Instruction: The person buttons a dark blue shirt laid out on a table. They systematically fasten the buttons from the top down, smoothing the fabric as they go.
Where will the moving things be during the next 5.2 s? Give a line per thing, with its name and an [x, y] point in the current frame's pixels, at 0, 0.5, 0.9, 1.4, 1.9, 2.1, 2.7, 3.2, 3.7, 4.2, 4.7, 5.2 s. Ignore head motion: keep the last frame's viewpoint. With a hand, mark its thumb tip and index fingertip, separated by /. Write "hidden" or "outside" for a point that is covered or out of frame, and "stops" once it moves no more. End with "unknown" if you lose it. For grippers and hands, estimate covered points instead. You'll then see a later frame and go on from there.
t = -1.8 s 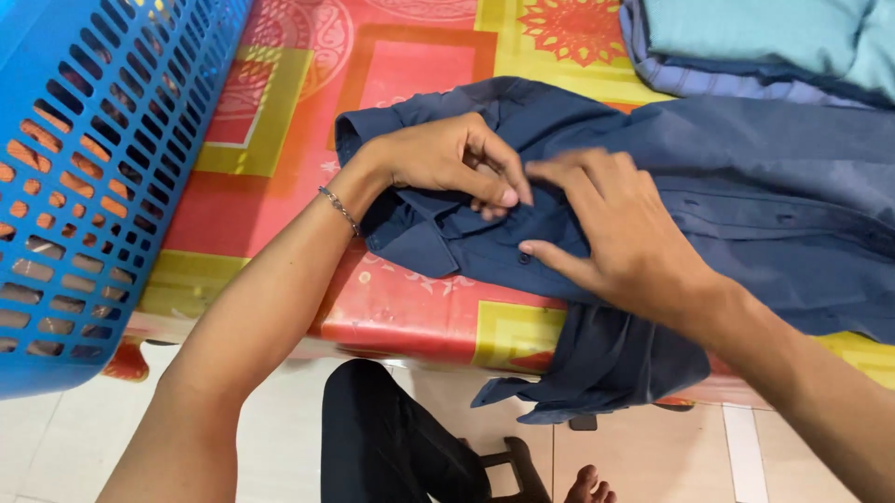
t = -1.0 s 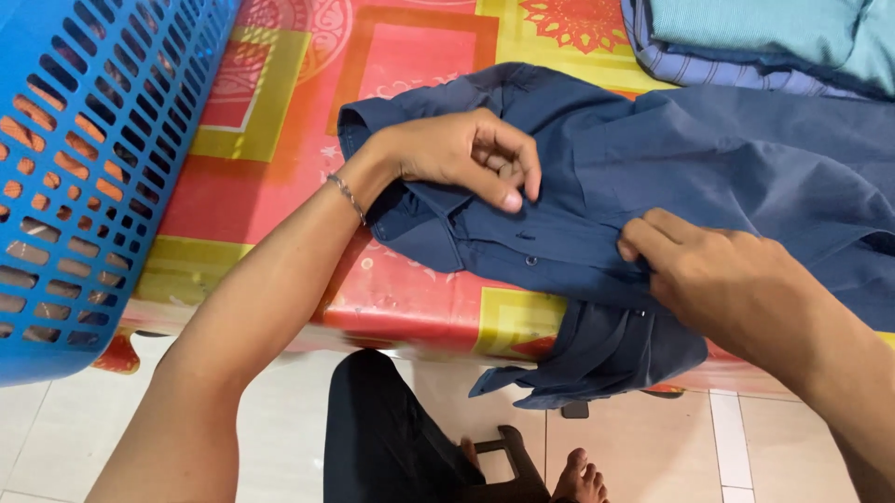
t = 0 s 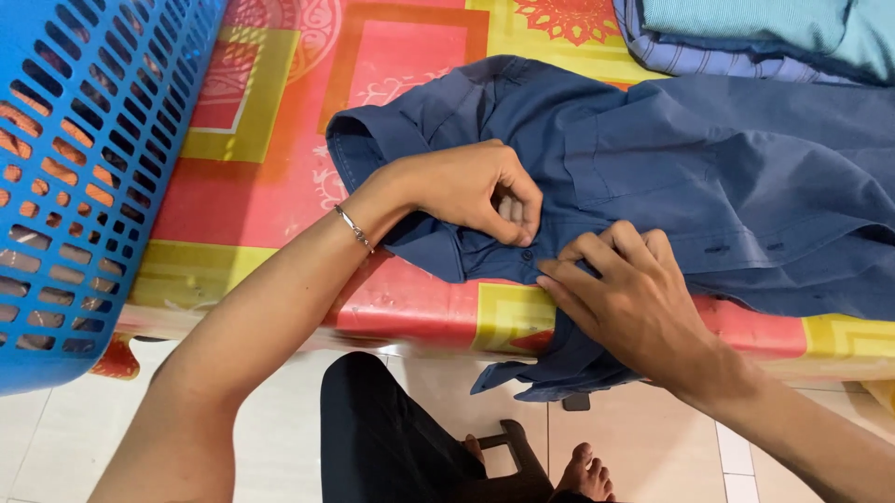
dark blue button-up shirt: [657, 193] [669, 199] [671, 191] [678, 192] [689, 195] stops
left hand: [520, 241]/[523, 247] [523, 203]/[522, 203] [502, 237]/[508, 234] [516, 215]/[518, 206] [521, 222]/[543, 219] [522, 260]/[538, 232] [522, 248]/[533, 240] [528, 237]/[524, 245] [519, 242]/[518, 244] [528, 230]/[525, 237] [526, 231]/[510, 244] [525, 235]/[515, 249]
right hand: [543, 279]/[543, 265] [522, 263]/[534, 243] [523, 247]/[526, 237] [542, 249]/[562, 221] [574, 221]/[571, 223] [571, 225]/[572, 231] [569, 229]/[557, 225] [537, 253]/[554, 241] [526, 259]/[543, 249] [533, 261]/[560, 263] [527, 262]/[538, 260] [516, 268]/[540, 257]

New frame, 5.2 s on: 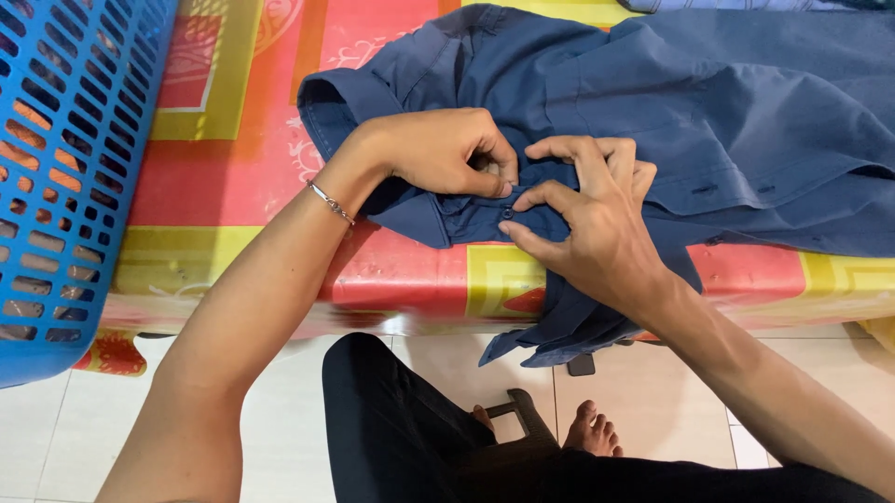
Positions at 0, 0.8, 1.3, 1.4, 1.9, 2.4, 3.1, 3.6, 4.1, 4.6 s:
dark blue button-up shirt: [671, 134] [670, 135] [671, 134] [674, 134] [673, 136] [674, 130] [685, 137] [685, 131] stops
left hand: [508, 192]/[499, 207] [510, 175]/[505, 179] [418, 63]/[420, 26] unknown
right hand: [501, 225]/[525, 212] [526, 213]/[536, 212] [528, 203]/[533, 198] [529, 203]/[533, 199] [526, 205]/[534, 195] [525, 208]/[531, 200] [518, 220]/[522, 199] [556, 168]/[554, 167] [558, 173]/[563, 156] [521, 201]/[530, 186]

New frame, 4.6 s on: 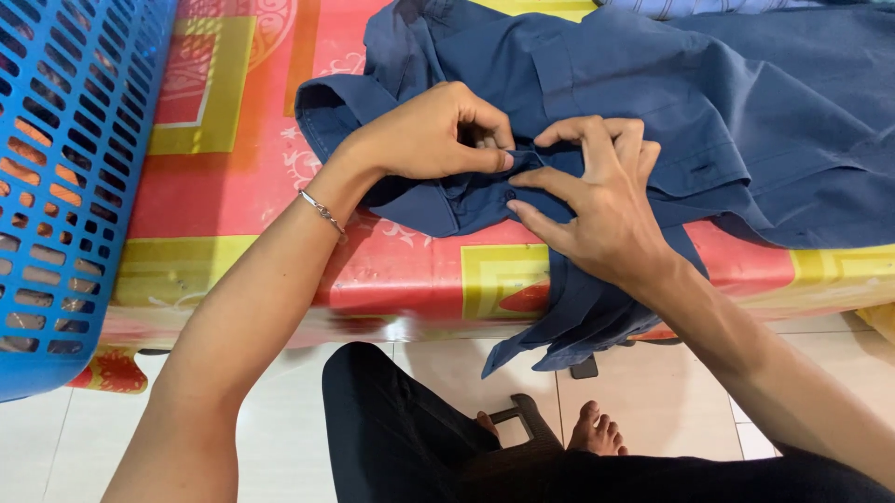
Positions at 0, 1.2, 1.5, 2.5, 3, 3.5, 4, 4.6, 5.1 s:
left hand: [514, 163]/[506, 173] [514, 168]/[507, 149] [514, 175]/[506, 154] [507, 199]/[507, 173] [507, 196]/[508, 166] [511, 188]/[511, 178] [513, 179]/[523, 166] [509, 182]/[519, 177] [499, 189]/[518, 176]
right hand: [509, 199]/[518, 184] [515, 187]/[522, 185] [515, 185]/[528, 185] [498, 199]/[525, 166] [509, 198]/[526, 179] [513, 198]/[529, 194] [524, 192]/[532, 192] [528, 196]/[537, 194] [514, 204]/[533, 189]

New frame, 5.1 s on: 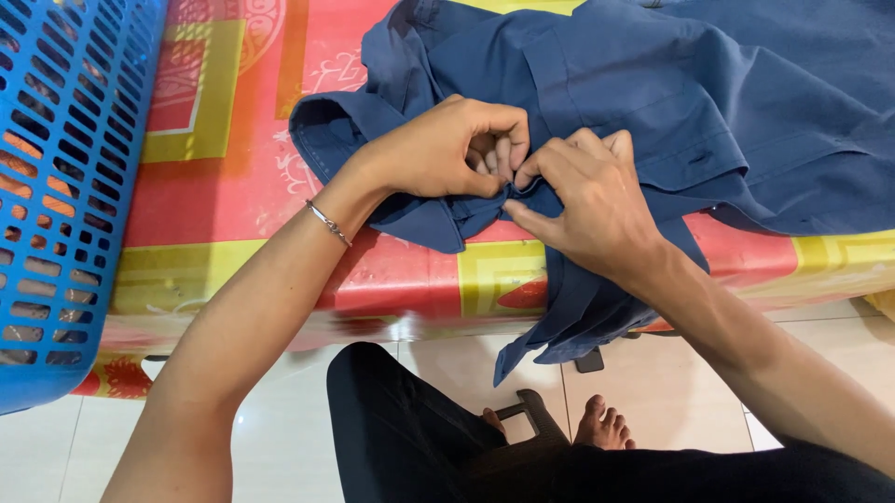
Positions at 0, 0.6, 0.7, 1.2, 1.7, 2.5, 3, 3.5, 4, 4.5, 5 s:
left hand: [493, 185]/[511, 171] [501, 185]/[512, 176] [508, 201]/[518, 167] [510, 214]/[510, 185] [497, 181]/[501, 175] [494, 178]/[497, 183] [491, 196]/[508, 191] [489, 200]/[497, 201] [479, 195]/[496, 201] [485, 208]/[502, 204] [500, 217]/[511, 196]
right hand: [509, 200]/[528, 184] [516, 193]/[530, 187] [545, 193]/[525, 193] [525, 189]/[530, 179] [510, 194]/[522, 174] [516, 200]/[523, 195] [517, 199]/[524, 205] [511, 209]/[519, 210] [513, 203]/[526, 212] [509, 207]/[523, 209] [507, 197]/[529, 205]

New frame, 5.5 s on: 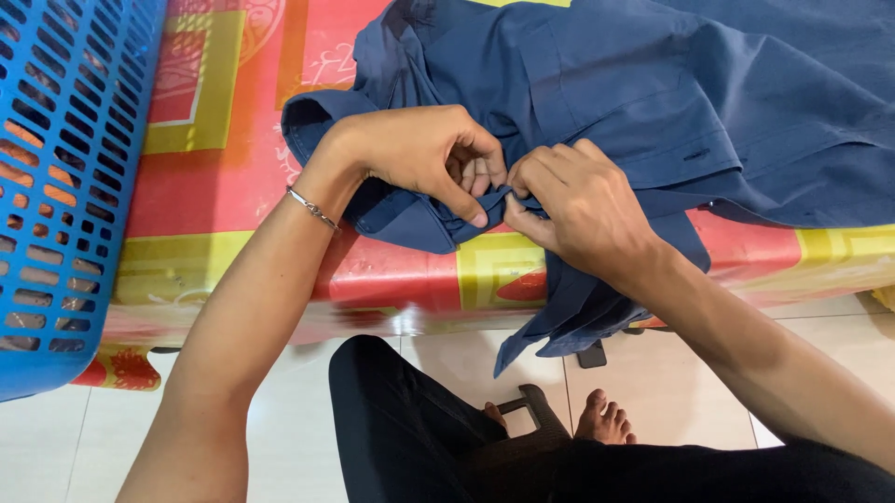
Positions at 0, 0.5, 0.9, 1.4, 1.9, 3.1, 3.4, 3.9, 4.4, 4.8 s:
dark blue button-up shirt: [652, 106] [649, 113] [679, 126] [675, 124] [754, 184] [681, 156] [680, 151] [694, 150] [695, 169] [690, 167]
left hand: [488, 225]/[493, 195] [475, 217]/[469, 216] [447, 281]/[429, 229] [404, 191]/[369, 158] [540, 195]/[519, 41] [436, 219]/[360, 177] [435, 224]/[385, 154] [435, 224]/[400, 151] [392, 213]/[378, 137] [343, 190]/[307, 127]
right hand: [502, 190]/[525, 199] [506, 210]/[510, 196] [535, 240]/[522, 196] [597, 178]/[613, 180] [556, 275]/[559, 140] [608, 310]/[604, 212] [609, 312]/[607, 215] [610, 311]/[614, 221] [610, 323]/[623, 233] [799, 263]/[828, 190]

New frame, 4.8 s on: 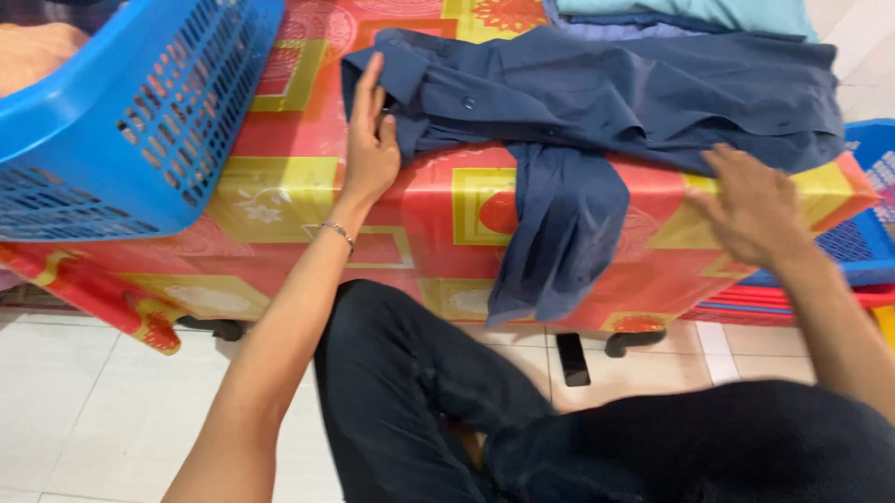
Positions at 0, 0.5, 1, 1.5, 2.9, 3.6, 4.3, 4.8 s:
dark blue button-up shirt: [594, 101] [580, 82] [579, 79] [563, 18] [570, 50] [527, 59] [534, 81] [521, 77]
left hand: [390, 110]/[379, 59] [357, 118]/[313, 65] [425, 112]/[401, 92] outside outside [283, 54]/[281, 42] [296, 68]/[281, 60] [257, 42]/[254, 52]
right hand: [689, 195]/[706, 151] [740, 101]/[710, 129] [703, 130]/[728, 88] [471, 181]/[471, 108] [734, 144]/[738, 139] [537, 102]/[533, 77] [855, 81]/[832, 71] unknown

